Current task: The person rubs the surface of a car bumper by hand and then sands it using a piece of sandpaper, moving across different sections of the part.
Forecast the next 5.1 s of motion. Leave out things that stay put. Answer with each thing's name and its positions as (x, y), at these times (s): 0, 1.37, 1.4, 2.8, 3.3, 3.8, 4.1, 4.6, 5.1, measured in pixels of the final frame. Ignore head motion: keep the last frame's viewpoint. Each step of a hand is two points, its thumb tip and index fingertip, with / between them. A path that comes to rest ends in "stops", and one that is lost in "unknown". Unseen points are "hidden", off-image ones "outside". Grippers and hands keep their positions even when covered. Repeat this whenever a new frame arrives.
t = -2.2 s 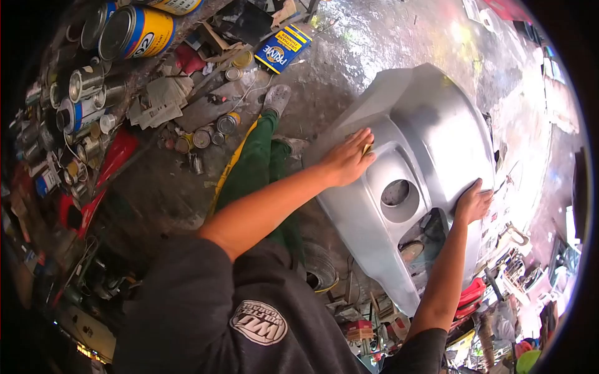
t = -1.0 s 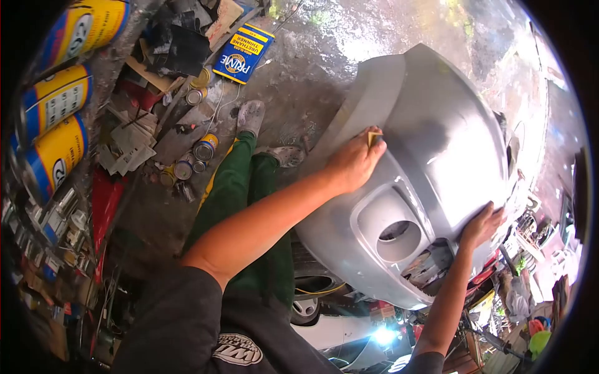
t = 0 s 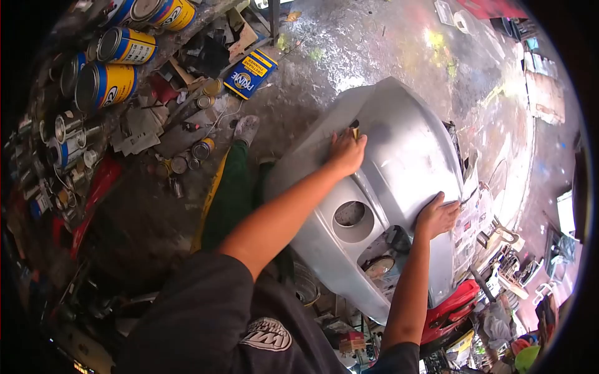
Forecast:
black and yellow folded sandpaper: (355, 130) (366, 135) (367, 136) (339, 146) (373, 196) (368, 197) (355, 211) (331, 235) (305, 259)
left hand: (368, 132)/(358, 131) (382, 146)/(358, 137) (381, 144)/(358, 135) (342, 142)/(345, 143) (342, 140)/(343, 141) (341, 142)/(342, 141) (338, 155)/(339, 136) (313, 191)/(316, 157) (301, 276)/(316, 236)
right hand: (442, 192)/(460, 202) (442, 193)/(460, 204) (442, 193)/(460, 204) (344, 156)/(347, 148) (370, 202)/(378, 191) (365, 206)/(376, 193) (357, 213)/(372, 195) (358, 213)/(366, 195) (311, 265)/(309, 256)

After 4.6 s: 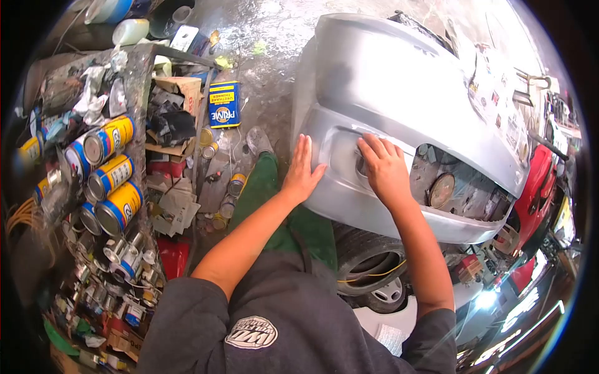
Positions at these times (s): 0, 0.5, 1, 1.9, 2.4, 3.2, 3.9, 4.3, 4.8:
black and yellow folded sandpaper: (357, 196) (348, 231) (339, 208) (325, 171) (321, 164) (340, 192) (356, 217) (318, 196) (303, 189)
left hand: (325, 166)/(306, 136) (353, 248)/(346, 204) (308, 196)/(290, 176) (340, 176)/(313, 160) (335, 168)/(308, 153) (337, 197)/(313, 179) (368, 223)/(346, 209) (332, 197)/(304, 191) (309, 191)/(294, 184)
right hand: (370, 159)/(365, 140) (355, 234)/(350, 226) (414, 197)/(416, 188) (409, 198)/(410, 194) (407, 196)/(409, 190) (407, 196)/(409, 188) (406, 197)/(408, 186) (405, 193)/(409, 179) (403, 194)/(409, 180)

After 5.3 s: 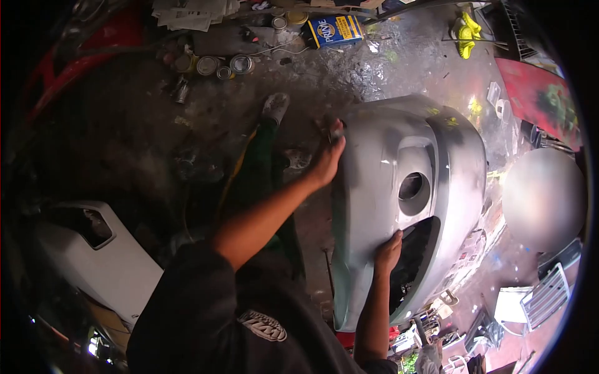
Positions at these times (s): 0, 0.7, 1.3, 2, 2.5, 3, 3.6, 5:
black and yellow folded sandpaper: (334, 137) (356, 117) (371, 104) (335, 120) (372, 142) (380, 145) (390, 133) (370, 258)
left hand: (341, 136)/(341, 123) (353, 165)/(344, 158) (383, 105)/(374, 101) (347, 126)/(348, 114) (374, 154)/(379, 127) (381, 156)/(385, 125) (394, 143)/(393, 114) (365, 256)/(389, 238)

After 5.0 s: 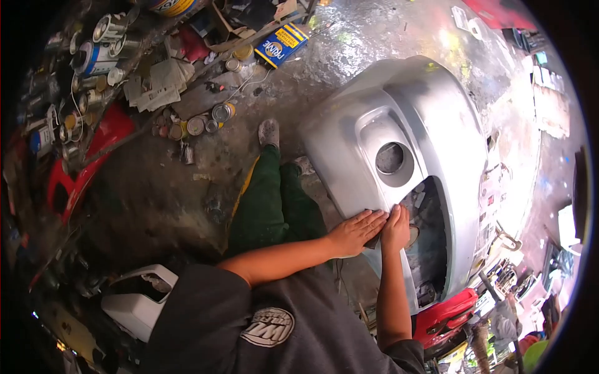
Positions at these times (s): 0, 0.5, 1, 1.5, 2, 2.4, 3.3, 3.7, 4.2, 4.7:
black and yellow folded sandpaper: (373, 239) (373, 244) (367, 242) (384, 262) (383, 239) (383, 250) hidden hidden (379, 243) (391, 252)
left hand: (370, 239)/(384, 215) (368, 250)/(380, 227) (359, 253)/(375, 235) (387, 260)/(386, 250) (368, 184)/(391, 168) (370, 187)/(391, 173) (370, 186)/(388, 167) unknown
right hand: (398, 207)/(398, 204) (412, 216)/(409, 207) (406, 219)/(412, 209) (392, 277)/(392, 247) (383, 233)/(395, 245) (390, 239)/(387, 258) (378, 255)/(368, 264) (366, 238)/(353, 243) (376, 220)/(387, 237) (362, 216)/(384, 224)

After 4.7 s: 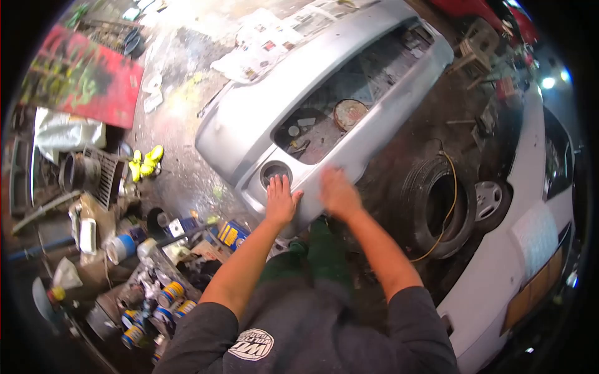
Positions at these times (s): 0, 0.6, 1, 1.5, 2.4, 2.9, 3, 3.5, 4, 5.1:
black and yellow folded sandpaper: (351, 149) (356, 131) (360, 117) (394, 86) hidden hidden hidden hidden (299, 167) hidden
left hand: (301, 193)/(283, 176) (301, 193)/(277, 180) (301, 192)/(276, 180) (300, 193)/(276, 180) (301, 194)/(279, 180) (300, 194)/(281, 180) (299, 194)/(281, 181) (300, 195)/(282, 181) (299, 193)/(260, 198) (296, 196)/(260, 199)
right hand: (321, 195)/(324, 171) (348, 148)/(347, 130) (361, 119)/(361, 118) (394, 89)/(394, 87) (285, 166)/(288, 162) (274, 161)/(275, 160) (268, 159)/(269, 157) (292, 173)/(291, 167) (310, 185)/(299, 169) (271, 189)/(257, 181)

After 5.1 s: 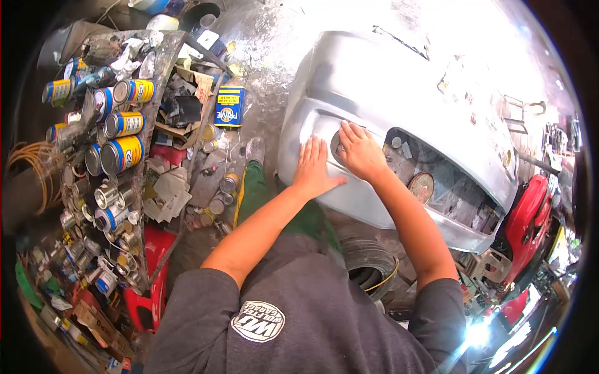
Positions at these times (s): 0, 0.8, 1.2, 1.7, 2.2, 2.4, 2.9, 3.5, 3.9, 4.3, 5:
black and yellow folded sandpaper: hidden hidden hidden (343, 179) (360, 188) (360, 183) (358, 172) (357, 159) (356, 171) (367, 177) (357, 140)
right hand: (341, 151)/(341, 129) (328, 150)/(329, 129) (314, 143)/(319, 125) (341, 188)/(344, 172) (359, 197)/(359, 179) (318, 181)/(318, 161) (327, 162)/(332, 160) (351, 166)/(360, 149) (353, 168)/(355, 171) (390, 195)/(385, 184) (378, 176)/(381, 186)

